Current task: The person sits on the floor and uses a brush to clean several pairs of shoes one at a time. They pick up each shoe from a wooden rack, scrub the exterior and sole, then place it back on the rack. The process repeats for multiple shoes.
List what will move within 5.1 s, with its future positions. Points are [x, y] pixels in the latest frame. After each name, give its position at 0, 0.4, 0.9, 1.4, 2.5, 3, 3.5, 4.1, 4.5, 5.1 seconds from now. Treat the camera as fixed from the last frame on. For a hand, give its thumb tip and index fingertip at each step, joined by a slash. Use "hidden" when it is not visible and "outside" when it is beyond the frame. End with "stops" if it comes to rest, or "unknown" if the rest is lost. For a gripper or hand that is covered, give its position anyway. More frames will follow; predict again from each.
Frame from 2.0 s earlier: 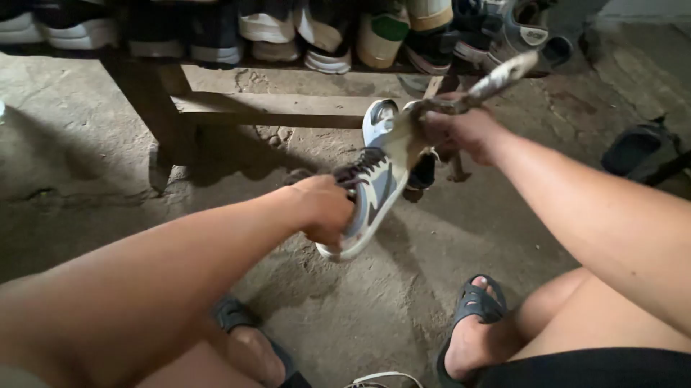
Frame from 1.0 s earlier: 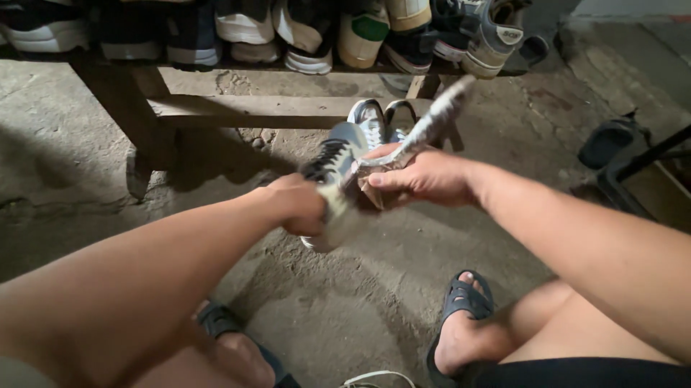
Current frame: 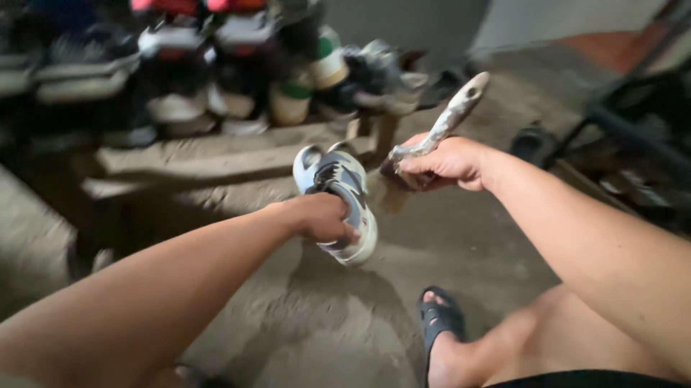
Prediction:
worn paintbrush: [423, 147] [549, 89] [599, 74] [571, 61] [518, 65] [522, 65] [538, 55] [535, 36] [463, 72] [375, 150]
grey and blue sneaker: [345, 205] [476, 129] [533, 112] [533, 37] [399, 81] stops
grey and blue sneaker: [394, 78] [394, 78] [394, 78] [394, 78] [402, 51] [402, 65] [420, 51] [390, 86] [349, 159] [294, 199]
left hand: [357, 237]/[339, 222] [468, 170]/[447, 158] [527, 150]/[493, 142] [506, 93]/[487, 83] [475, 45]/[462, 33] [430, 50]/[428, 81] [446, 45]/[449, 56] [389, 83]/[399, 101] [315, 163]/[297, 160] [266, 202]/[226, 178]
right hand: [400, 165]/[392, 158] [520, 103]/[511, 94] [566, 82]/[559, 78] [545, 61]/[544, 58] [494, 67]/[493, 66] [498, 69]/[498, 69] [509, 54]/[514, 51] [522, 12]/[503, 19] [421, 79]/[423, 63] [350, 155]/[352, 153]

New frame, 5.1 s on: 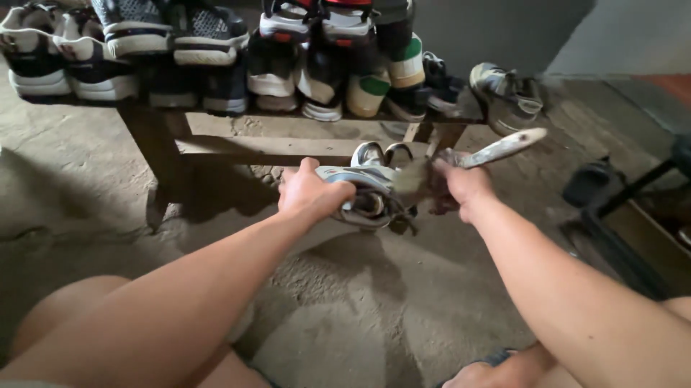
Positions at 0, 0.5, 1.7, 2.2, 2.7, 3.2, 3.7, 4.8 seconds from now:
worn paintbrush: [459, 161] [458, 174] [469, 171] [481, 174] [453, 156] [469, 138] [477, 152] [462, 158]
grey and blue sneaker: [362, 194] [354, 197] [383, 200] [380, 191] [372, 199] [362, 186] [376, 191] [381, 176]
left hand: [350, 194]/[312, 163] [348, 195]/[314, 159] [375, 208]/[354, 151] [369, 192]/[332, 142] [357, 190]/[313, 160] [339, 171]/[334, 180] [359, 181]/[373, 198] [359, 171]/[386, 188]
right hand: [432, 162]/[432, 159] [433, 172]/[430, 173] [446, 169]/[451, 161] [456, 173]/[461, 165] [424, 150]/[418, 152] [453, 129]/[435, 129] [443, 153]/[446, 140] [446, 165]/[426, 156]

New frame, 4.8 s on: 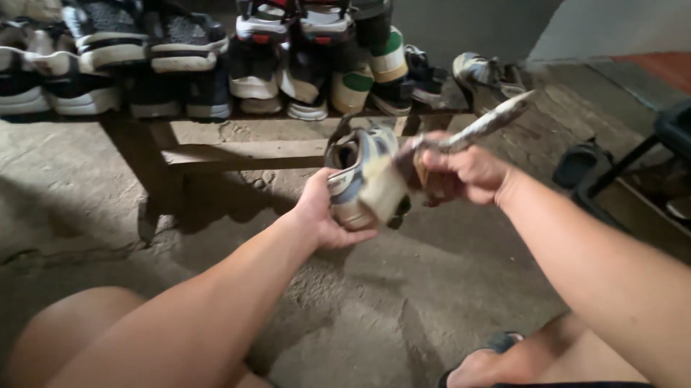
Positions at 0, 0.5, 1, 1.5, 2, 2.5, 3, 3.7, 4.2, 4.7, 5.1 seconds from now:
worn paintbrush: [437, 148] [459, 126] [426, 131] [422, 143] [413, 158] [437, 166] [448, 155] [426, 144] [446, 163] [467, 155] [468, 155]
grey and blue sneaker: [362, 172] [369, 204] [363, 211] [370, 207] [382, 215] [384, 209] [380, 208] [375, 213] [371, 198] stops
left hand: [339, 169]/[367, 183] [361, 206]/[366, 214] [356, 216]/[321, 194] [360, 209]/[323, 184] [366, 214]/[334, 183] [365, 207]/[334, 184] [364, 205]/[328, 184] [359, 204]/[324, 185] [349, 195]/[316, 191] [343, 200]/[331, 197] [345, 197]/[328, 194]
right hand: [422, 156]/[403, 148] [436, 128]/[425, 125] [405, 142]/[391, 131] [399, 150]/[394, 142] [389, 169]/[389, 156] [415, 175]/[420, 161] [422, 165]/[424, 154] [399, 151]/[393, 151] [421, 169]/[423, 157] [439, 168]/[437, 162] [431, 170]/[426, 163]

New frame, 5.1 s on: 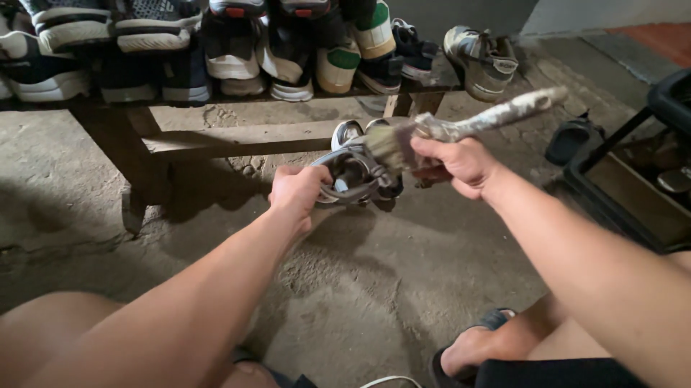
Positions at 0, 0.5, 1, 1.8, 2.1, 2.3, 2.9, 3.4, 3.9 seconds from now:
worn paintbrush: [453, 130] [429, 142] [420, 152] [442, 147] [467, 140] [458, 139] [467, 126] [415, 113] [415, 115]
grey and blue sneaker: [354, 175] [338, 151] [339, 164] [346, 173] [370, 188] [355, 192] [366, 167] [370, 196] [359, 180]
left hand: [327, 176]/[309, 174] [315, 158]/[326, 166] [314, 167]/[336, 178] [321, 169]/[344, 186] [355, 184]/[367, 202] [348, 188]/[350, 198] [341, 184]/[319, 162] [351, 195]/[305, 139] [348, 182]/[306, 131]
right hand: [415, 147]/[410, 139] [388, 154]/[381, 144] [378, 175]/[373, 163] [409, 168]/[397, 155] [435, 146]/[439, 141] [418, 151]/[410, 146] [438, 133]/[434, 131] [385, 122]/[376, 127] [372, 134]/[363, 123]

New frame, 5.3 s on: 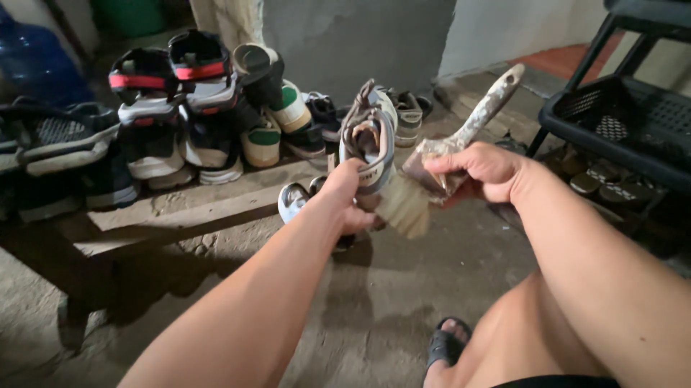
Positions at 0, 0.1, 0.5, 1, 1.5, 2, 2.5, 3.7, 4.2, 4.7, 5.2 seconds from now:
worn paintbrush: [451, 149] [462, 128] [481, 86] [457, 87] [454, 88] [443, 85] [448, 88] [369, 104] [358, 101] [370, 86] [360, 118]
grey and blue sneaker: [367, 142] [373, 120] [382, 75] [374, 80] [371, 88] [365, 93] [364, 101] stops
black sandal with red strap: [205, 75] [205, 75] [205, 75] [205, 75] [205, 75] [205, 75] [205, 75] [205, 75] [215, 61] [218, 61] [239, 153]
left hand: [367, 165]/[382, 170] [376, 145]/[396, 150] [397, 87]/[418, 90] [392, 87]/[406, 94] [386, 85]/[390, 117] [366, 89]/[376, 131] [361, 91]/[372, 119] [241, 57]/[250, 90] [199, 46]/[213, 67] [220, 70]/[233, 81] [221, 200]/[241, 189]
right hand: [431, 162]/[421, 161] [441, 141]/[434, 144] [457, 91]/[447, 93] [439, 90]/[432, 95] [435, 89]/[426, 91] [427, 88]/[420, 89] [427, 89]/[422, 90] [338, 110]/[328, 116] [329, 107]/[321, 116] [338, 87]/[329, 87] [327, 117]/[312, 121]

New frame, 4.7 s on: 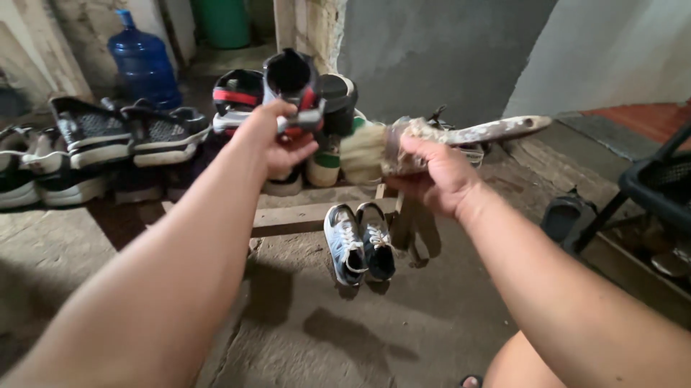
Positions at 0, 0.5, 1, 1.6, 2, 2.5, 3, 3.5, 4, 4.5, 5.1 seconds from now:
worn paintbrush: [437, 139] [423, 172] [416, 187] [386, 225] [371, 240] [367, 241] [357, 257] [374, 251] [380, 248] [382, 242] [380, 235]
black sandal with red strap: [292, 95] [295, 184] [318, 236] [332, 298] [332, 311] [332, 312] [329, 310] [335, 300] [335, 288] [334, 283] [328, 271]
left hand: [293, 107]/[303, 116] [273, 233]/[293, 224] [276, 273]/[278, 249] [293, 306]/[291, 291] [294, 314]/[294, 305] [295, 306]/[296, 291] [301, 304]/[298, 289] [299, 301]/[292, 290] [293, 298]/[288, 294] [291, 286]/[287, 293] [289, 280]/[290, 287]
right hand: [404, 136]/[394, 134] [389, 166]/[373, 167] [375, 193]/[372, 190] [361, 231]/[362, 230] [345, 249]/[342, 249] [339, 261]/[333, 258] [330, 275]/[327, 263] [348, 261]/[348, 243] [361, 258]/[363, 237] [355, 249]/[353, 239] [351, 248]/[353, 240]

